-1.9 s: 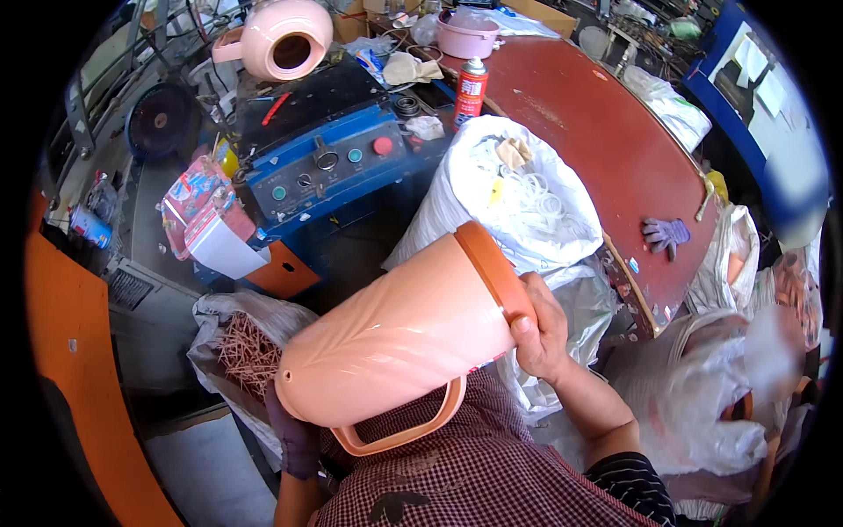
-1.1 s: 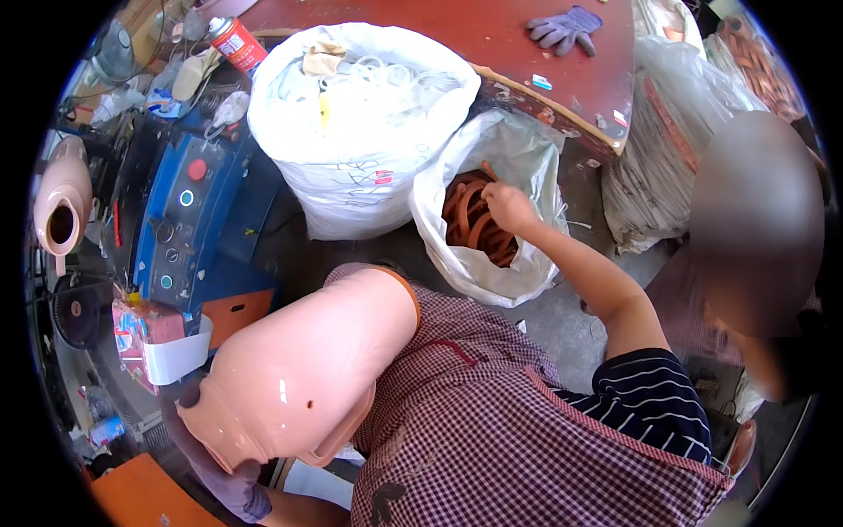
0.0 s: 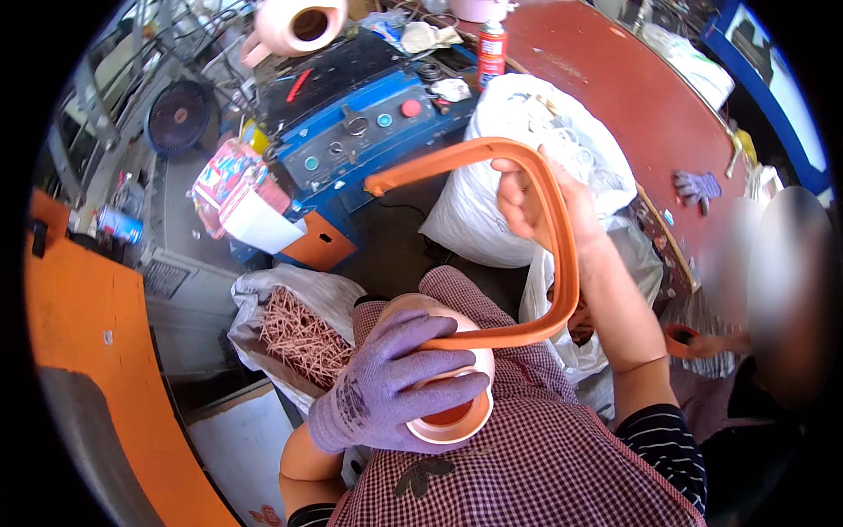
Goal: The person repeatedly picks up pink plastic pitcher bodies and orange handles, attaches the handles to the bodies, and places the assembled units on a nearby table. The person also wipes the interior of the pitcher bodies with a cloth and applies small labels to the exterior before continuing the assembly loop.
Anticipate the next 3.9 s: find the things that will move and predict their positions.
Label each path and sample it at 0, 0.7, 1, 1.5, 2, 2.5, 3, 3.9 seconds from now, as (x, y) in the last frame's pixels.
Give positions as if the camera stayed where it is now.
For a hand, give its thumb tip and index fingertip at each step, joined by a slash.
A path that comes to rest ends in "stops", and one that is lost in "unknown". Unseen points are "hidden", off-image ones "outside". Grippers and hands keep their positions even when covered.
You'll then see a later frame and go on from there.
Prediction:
pink pitcher body: (437, 362) (358, 336) (364, 312) (353, 340) (404, 311) (623, 111) (578, 35) hidden
orange U-shaped handle: (533, 165) (373, 152) (349, 206) (389, 190) (345, 180) (478, 59) (543, 54) hidden
round orange pitcher base: hidden hidden hidden hidden hidden (570, 14) (568, 84) hidden
left hand: (459, 433)/(484, 384) (366, 373)/(287, 311) (423, 372)/(350, 316) (365, 286)/(384, 263) (303, 297)/(329, 279) (406, 111)/(401, 97) (390, 325)/(391, 317) (305, 456)/(289, 462)
right hand: (536, 155)/(497, 155) (427, 227)/(430, 269) (394, 242)/(389, 260) (481, 228)/(482, 257) (448, 241)/(440, 242) (591, 213)/(585, 209) (597, 52)/(605, 53) (465, 192)/(462, 194)

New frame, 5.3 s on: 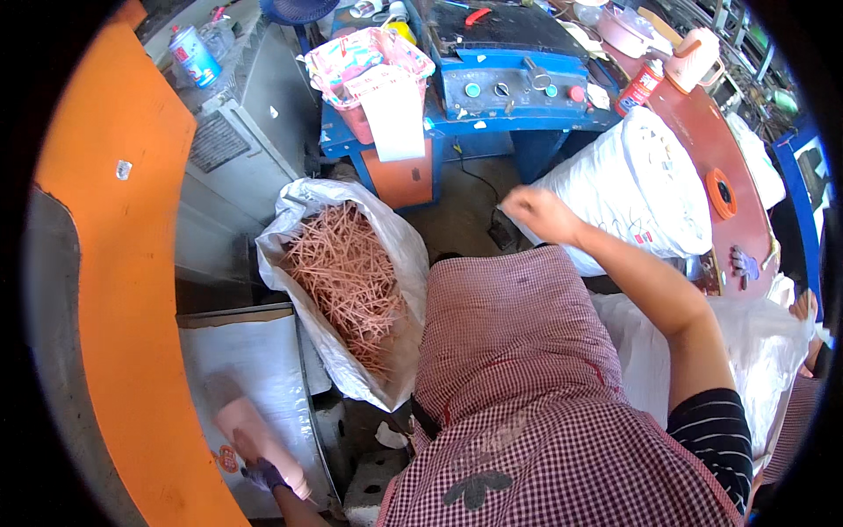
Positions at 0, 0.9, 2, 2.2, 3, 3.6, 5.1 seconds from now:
pink pitcher body: (259, 445) (446, 261) (485, 255) (492, 257) (482, 260) (493, 256) (492, 248)
beige cloth: (661, 146) (661, 146) (661, 146) (661, 146) (661, 146) (649, 147) (560, 185)
small red and white label: hidden hidden (552, 200) (549, 232) (509, 237) (510, 221) (529, 218)
left hand: (262, 445)/(250, 447) (470, 295)/(459, 265) (486, 285)/(473, 260) (504, 289)/(493, 263) (489, 292)/(475, 266) (467, 277)/(456, 248) (485, 281)/(469, 259)
right hand: (510, 209)/(510, 209) (413, 100)/(412, 85) (566, 200)/(566, 202) (559, 227)/(559, 230) (518, 231)/(535, 219) (648, 143)/(653, 145) (565, 196)/(560, 179)

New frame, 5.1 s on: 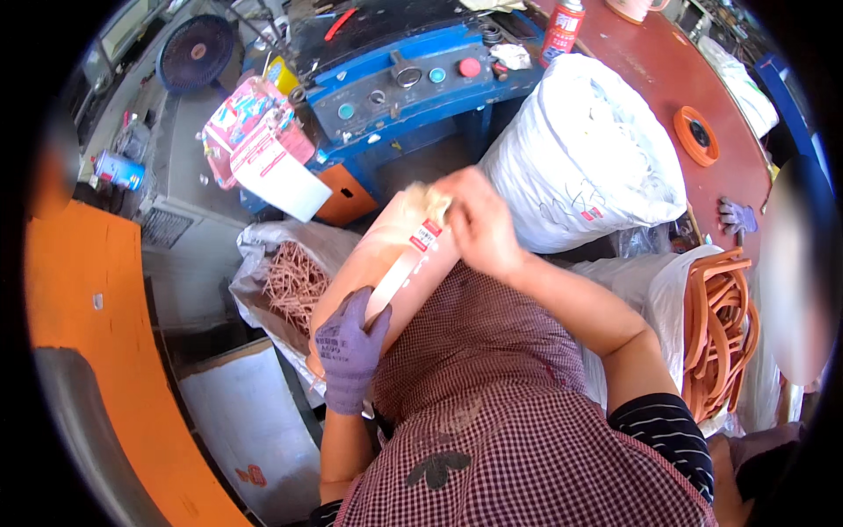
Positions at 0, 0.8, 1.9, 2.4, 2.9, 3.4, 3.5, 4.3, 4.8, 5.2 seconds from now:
pink pitcher body: (389, 277) (407, 290) (377, 393) (327, 374) (207, 328) (393, 282) (397, 282) (407, 288) (383, 270) (349, 281)
beige cloth: (432, 200) (612, 98) stops
small red and white label: (425, 235) (468, 326) hidden hidden hidden hidden hidden hidden hidden hidden
translucent white ring: hidden hidden hidden hidden hidden (393, 236) (401, 237) (443, 282) hidden hidden
left hand: (386, 311)/(367, 294) (392, 371)/(398, 340) (398, 379)/(405, 291) (292, 396)/(191, 306) (222, 334)/(107, 335) (447, 307)/(376, 242) (445, 304)/(372, 239) (474, 302)/(432, 243) (416, 295)/(327, 225) (377, 309)/(295, 245)
right hand: (454, 204)/(438, 189) (536, 93)/(536, 82) (387, 455)/(360, 434) (408, 295)/(408, 282) (592, 105)/(590, 102) (439, 256)/(407, 235) (446, 264)/(422, 249) (455, 312)/(440, 300) (460, 88)/(448, 51) outside

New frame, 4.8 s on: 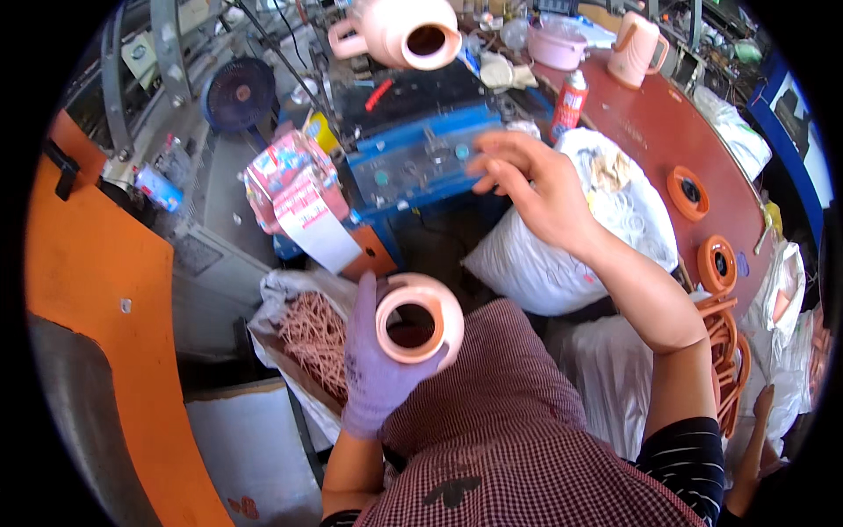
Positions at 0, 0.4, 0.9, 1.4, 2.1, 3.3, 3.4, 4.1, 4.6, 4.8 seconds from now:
pink pitcher body: (406, 29) (409, 10) (574, 295) (562, 347) (542, 323) (425, 321) (412, 314) (361, 341) (408, 352) (413, 348)
pink pitcher body: (419, 320) (393, 326) (271, 80) (399, 19) (400, 18) (408, 35) stops
round orange pitcher base: (688, 192) (688, 192) (688, 192) (688, 192) (688, 192) (629, 126) (604, 141) (475, 394) (456, 290) (480, 289)
left hand: (443, 343)/(374, 279) (412, 352)/(348, 293) (318, 153)/(103, 148) (403, 61)/(428, 28) (400, 63)/(433, 32) (316, 302)/(316, 284) (303, 306)/(305, 290) (337, 409)/(312, 387) (361, 409)/(352, 389) (356, 407)/(351, 387)
right hand: (488, 178)/(479, 144) (424, 63)/(432, 28) (546, 290)/(567, 217) (527, 306)/(540, 260) (506, 297)/(518, 250) (633, 155)/(646, 143) (609, 148)/(619, 133) (485, 396)/(483, 382) (485, 328)/(483, 278) (508, 347)/(504, 292)

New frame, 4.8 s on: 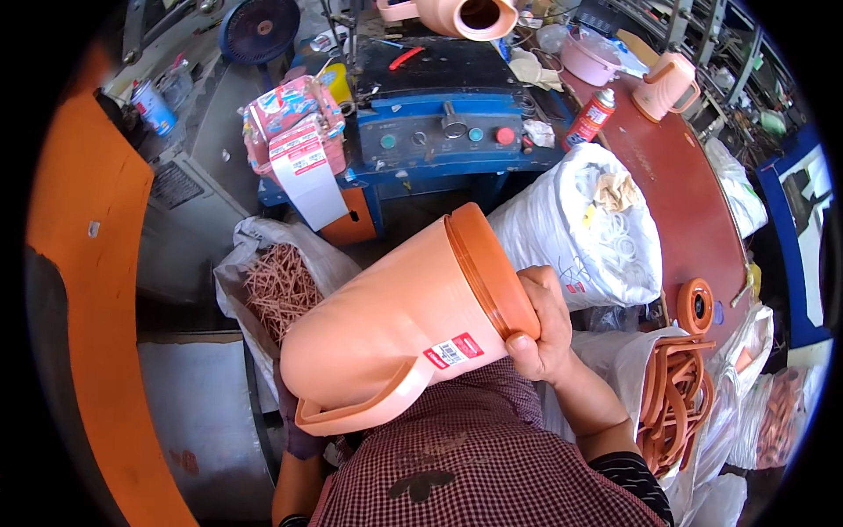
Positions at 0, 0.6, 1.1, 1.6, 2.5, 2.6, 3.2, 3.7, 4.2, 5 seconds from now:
pink pitcher body: (393, 323) (386, 314) (385, 298) (383, 306) (401, 318) (398, 331) (403, 347) (430, 355) (480, 355) (578, 167)
orange U-shaped handle: hidden hidden hidden hidden (657, 177) (562, 162) (467, 162) (445, 192) (463, 209) (559, 110)
round orange pitcher base: (495, 273) (479, 287) (493, 276) (511, 363) hidden hidden hidden hidden hidden hidden
left hand: (315, 374)/(312, 352) (308, 341)/(314, 323) (261, 314)/(274, 296) (314, 260)/(308, 216) (430, 356)/(375, 249) (428, 373)/(370, 276) (425, 378)/(362, 284) (465, 382)/(417, 286) (419, 292)/(440, 287) (440, 156)/(451, 140)
right hand: (502, 340)/(505, 283) (526, 368)/(519, 300) (573, 271)/(533, 231) (660, 349)/(662, 336) (644, 270)/(631, 296) (567, 258)/(555, 280) (496, 248)/(481, 261) (491, 261)/(472, 266) (526, 275)/(509, 288) (641, 289)/(645, 277)

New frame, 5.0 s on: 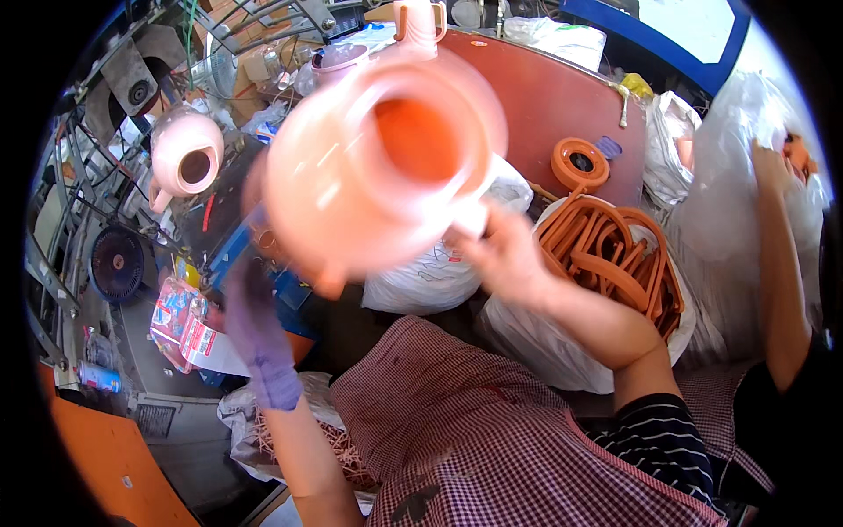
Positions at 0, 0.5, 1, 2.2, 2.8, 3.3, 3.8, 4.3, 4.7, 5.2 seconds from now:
pink pitcher body: (375, 171) (527, 88) (463, 32) stops
pink pitcher body: hidden hidden hidden hidden outside outside outside outside (298, 441) (315, 399)
orange U-shaped handle: (261, 198) (494, 72) (448, 25) hidden hidden hidden hidden hidden hidden hidden
round orange pitcher base: hidden (512, 158) (459, 72) stops
small red and white label: hidden hidden hidden hidden hidden hidden hidden hidden (219, 346) (345, 354)
left hand: (240, 290)/(247, 267) (346, 373)/(352, 369) (354, 377)/(361, 372) outside outside outside outside outside (315, 472)/(299, 467) (347, 421)/(328, 420)
right hand: (448, 234)/(449, 218) (535, 79)/(547, 91) (506, 146)/(508, 141) (379, 385)/(368, 384) (406, 347)/(403, 346) (411, 348)/(409, 347) (358, 339)/(362, 335) (208, 324)/(206, 320) (233, 345)/(229, 343) (347, 346)/(352, 346)

